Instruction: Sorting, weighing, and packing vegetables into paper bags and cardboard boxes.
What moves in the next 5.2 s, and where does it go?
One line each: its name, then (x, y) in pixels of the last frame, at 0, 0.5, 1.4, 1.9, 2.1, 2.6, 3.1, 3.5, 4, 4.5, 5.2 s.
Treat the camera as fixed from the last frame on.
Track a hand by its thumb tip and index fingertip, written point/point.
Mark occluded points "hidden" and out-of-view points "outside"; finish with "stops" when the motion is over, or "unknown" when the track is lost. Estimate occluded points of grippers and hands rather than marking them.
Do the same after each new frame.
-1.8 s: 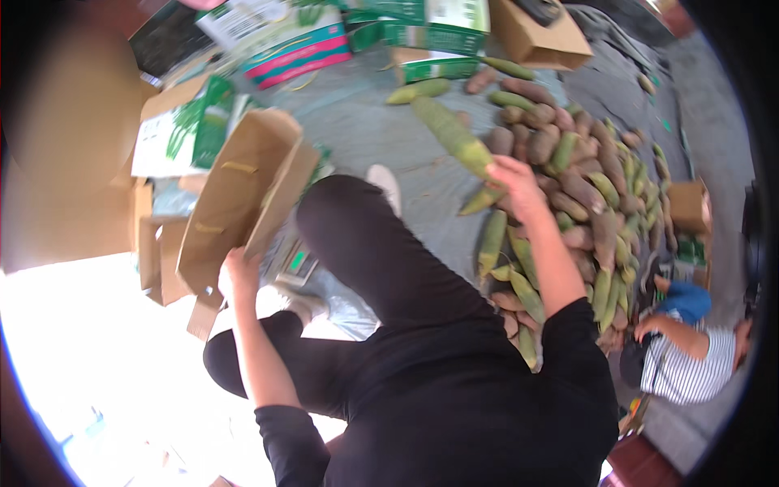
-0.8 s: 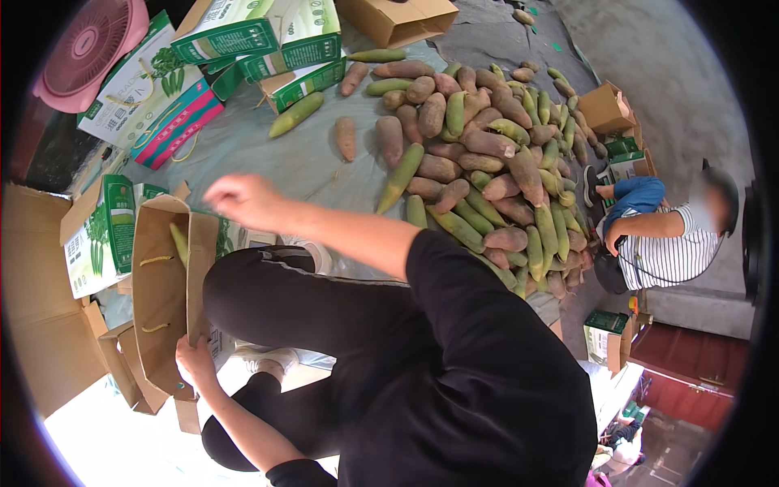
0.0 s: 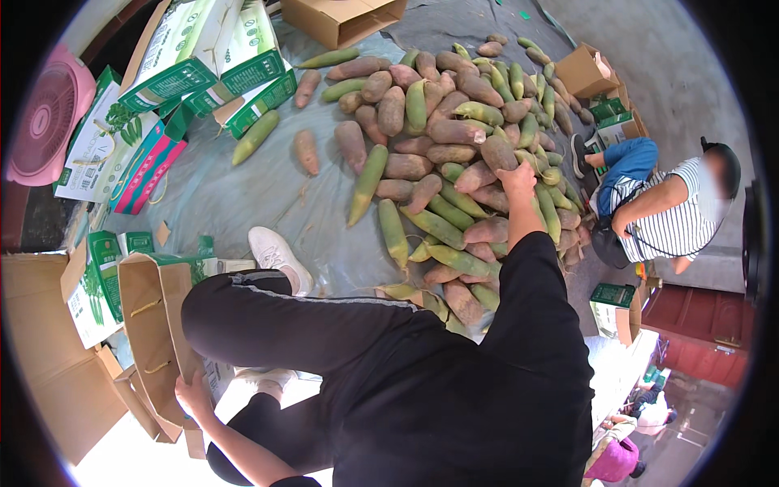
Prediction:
cardboard box with yellow rope handles: (164, 341) (162, 347) (174, 341) (172, 342) (167, 338) (171, 333) (173, 327) (169, 331) (166, 335) (171, 332) (172, 331)
large reddish-brown radish: (500, 155) (490, 151) (174, 244) (176, 361) (186, 355) stops
left hand: (196, 374)/(189, 370) (195, 380)/(189, 377) (208, 375)/(207, 367) (211, 373)/(207, 369) (205, 375)/(205, 367) (205, 373)/(206, 370) (203, 372)/(199, 370) (202, 372)/(196, 371) (200, 373)/(192, 372) (202, 375)/(196, 375) (208, 371)/(203, 372)
right hand: (503, 171)/(525, 162) (481, 168)/(505, 170) (210, 221)/(202, 203) (184, 354)/(178, 337) (168, 336)/(162, 327) (170, 304)/(170, 299) (235, 228)/(230, 223) (405, 246)/(401, 246) (425, 236)/(425, 232) (399, 230)/(411, 212) (386, 224)/(399, 206)

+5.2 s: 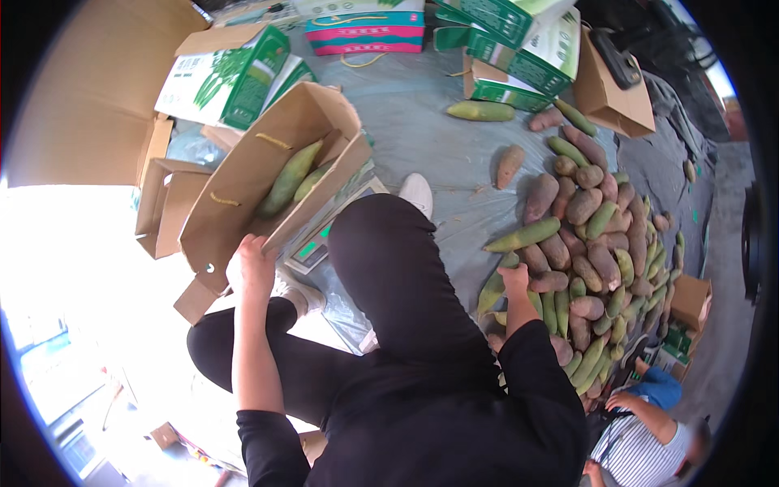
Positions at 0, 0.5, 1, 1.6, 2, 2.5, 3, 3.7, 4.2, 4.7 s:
cardboard box with yellow rope handles: (278, 185) (272, 187) (273, 185) (265, 186) (264, 181) (261, 181) (265, 182) (273, 184) (265, 191) (268, 184)
green radish: (495, 285) (481, 258) (422, 99) hidden hidden hidden hidden hidden hidden hidden
reddish-brown radish: (560, 349) (560, 349) (560, 349) (560, 349) (560, 349) (560, 349) (562, 348) (575, 310) (385, 119) (275, 194)
left hand: (276, 251)/(268, 246) (275, 250)/(271, 244) (274, 249)/(270, 240) (265, 244)/(262, 237) (263, 243)/(257, 235) (262, 241)/(255, 233) (261, 243)/(253, 235) (276, 247)/(266, 237) (266, 248)/(261, 238) (265, 245)/(261, 237)
right hand: (498, 270)/(516, 266) (482, 254)/(499, 233) (449, 116)/(500, 75) (440, 211)/(445, 203) (500, 307)/(503, 305) (543, 326)/(546, 318) (544, 341)/(544, 331) (566, 310)/(579, 294) (408, 141)/(434, 93) (443, 199)/(447, 186)

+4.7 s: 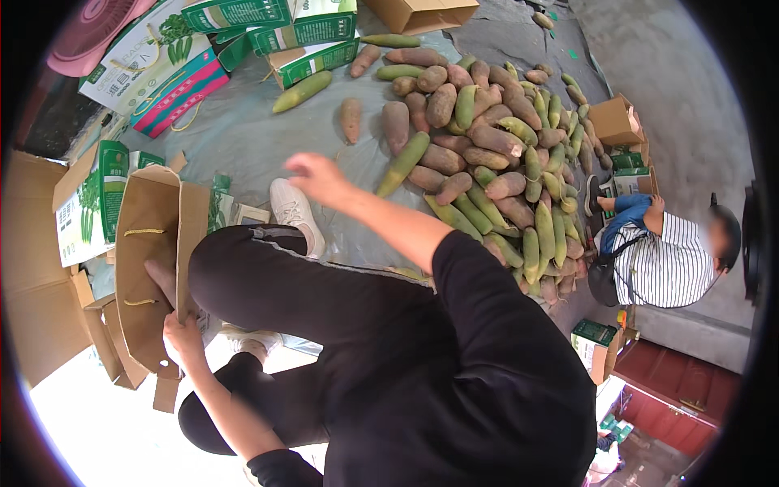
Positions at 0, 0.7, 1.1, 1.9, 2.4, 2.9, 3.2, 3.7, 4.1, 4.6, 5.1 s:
cardboard box with yellow rope handles: (162, 268) (154, 266) (156, 264) (163, 264) (155, 272) (161, 269) (164, 268) (166, 251) (166, 251) (152, 283) (152, 288)
small reddish-brown radish: (453, 187) (457, 189) (455, 187) (402, 169) (202, 173) (187, 217) stops
long green radish: (404, 163) (404, 163) (404, 163) (404, 163) (404, 163) (404, 163) (404, 163) (404, 163) (404, 163) (394, 182) (314, 164)
left hand: (189, 316)/(184, 313) (188, 315)/(181, 315) (188, 314)/(182, 315) (198, 316)/(192, 314) (196, 314)/(191, 310) (191, 320)/(188, 315) (192, 316)/(182, 303) (177, 313)/(163, 300) (173, 344)/(163, 337) (170, 341)/(163, 335) (184, 347)/(181, 344)
right hand: (292, 185)/(289, 172) (449, 200)/(462, 198) (450, 190)/(459, 196) (398, 175)/(406, 168) (191, 186)/(190, 161) (271, 182)/(271, 175) (384, 234)/(385, 231) (411, 200)/(411, 197) (397, 165)/(407, 171) (403, 177)/(409, 178) (349, 171)/(347, 152)

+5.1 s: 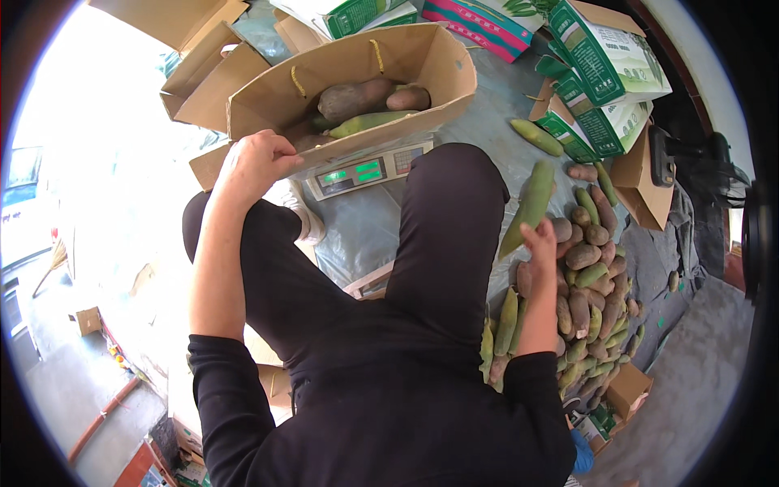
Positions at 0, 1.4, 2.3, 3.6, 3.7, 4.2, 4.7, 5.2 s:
cardboard box with yellow rope handles: (351, 97) (356, 100) (370, 108) (364, 112) (366, 110) (368, 109) (352, 112) (358, 104)
long green radish: (531, 205) (338, 135) stops
small green radish with thin root: hidden hidden hidden hidden hidden (474, 349) (483, 324) (539, 191)
right hand: (522, 227)/(531, 214) (494, 241)/(495, 232) (469, 303)/(471, 299) (479, 331)/(479, 328) (478, 330)/(478, 329) (477, 331)/(478, 334) (499, 312)/(494, 312) (583, 202)/(571, 190)

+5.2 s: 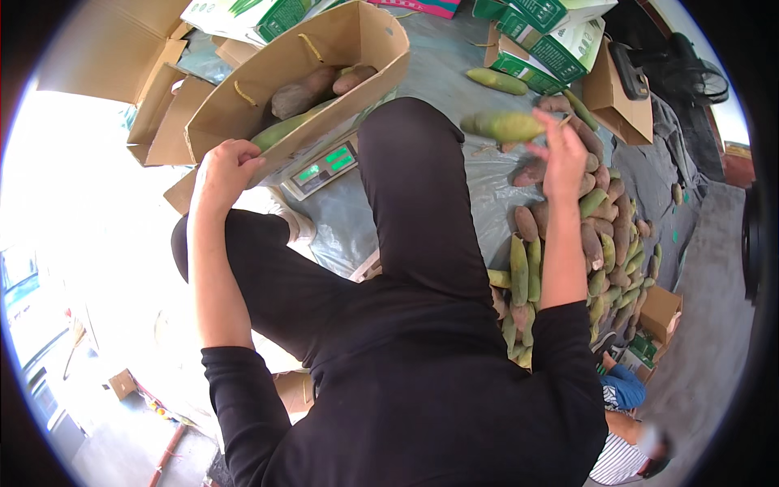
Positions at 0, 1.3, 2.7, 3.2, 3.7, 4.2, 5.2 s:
cardboard box with yellow rope handles: (298, 95) (305, 98) (286, 95) (278, 98) (299, 94) stops
small green radish with thin root: (505, 125) (326, 66) stops
left hand: (258, 164)/(254, 154) (258, 159)/(253, 144) (209, 145)/(201, 135) (192, 158)/(181, 149) (205, 180)/(195, 164) (207, 163)/(184, 159) (192, 155)/(173, 152)
right hand: (552, 123)/(536, 115) (467, 234)/(466, 231) (485, 199)/(481, 198) (485, 17)/(481, 9) (402, 44)/(401, 37) (422, 45)/(420, 36) (399, 44)/(398, 37)

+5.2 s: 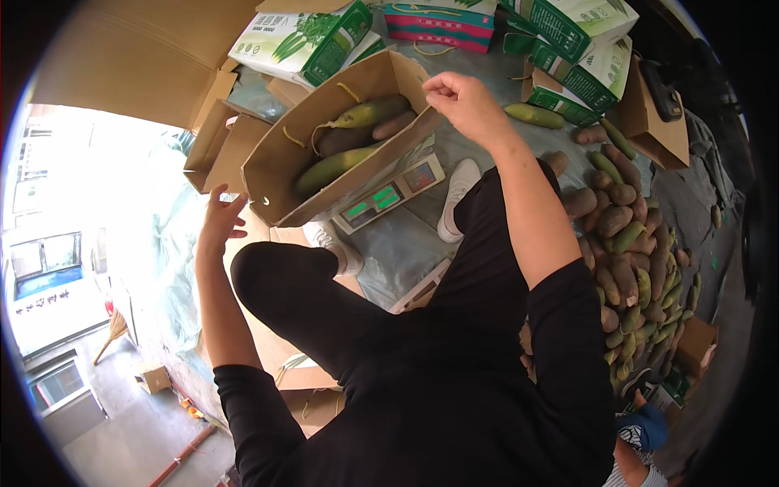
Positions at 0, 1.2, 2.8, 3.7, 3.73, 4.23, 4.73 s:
cardboard box with yellow rope handles: (343, 140) (340, 136) (294, 363) (276, 363) (274, 365) (269, 363) (296, 362)
left hand: (247, 193)/(228, 187) (271, 185)/(272, 195) (250, 365)/(246, 364) (327, 319)/(318, 321) (327, 322)/(318, 324) (317, 316)/(313, 308) (247, 201)/(247, 186)
right hand: (429, 97)/(428, 88) (426, 75)/(440, 71) (302, 335)/(306, 333) (356, 137)/(353, 133) (357, 137)/(354, 133) (375, 144)/(369, 138) (381, 109)/(374, 101)

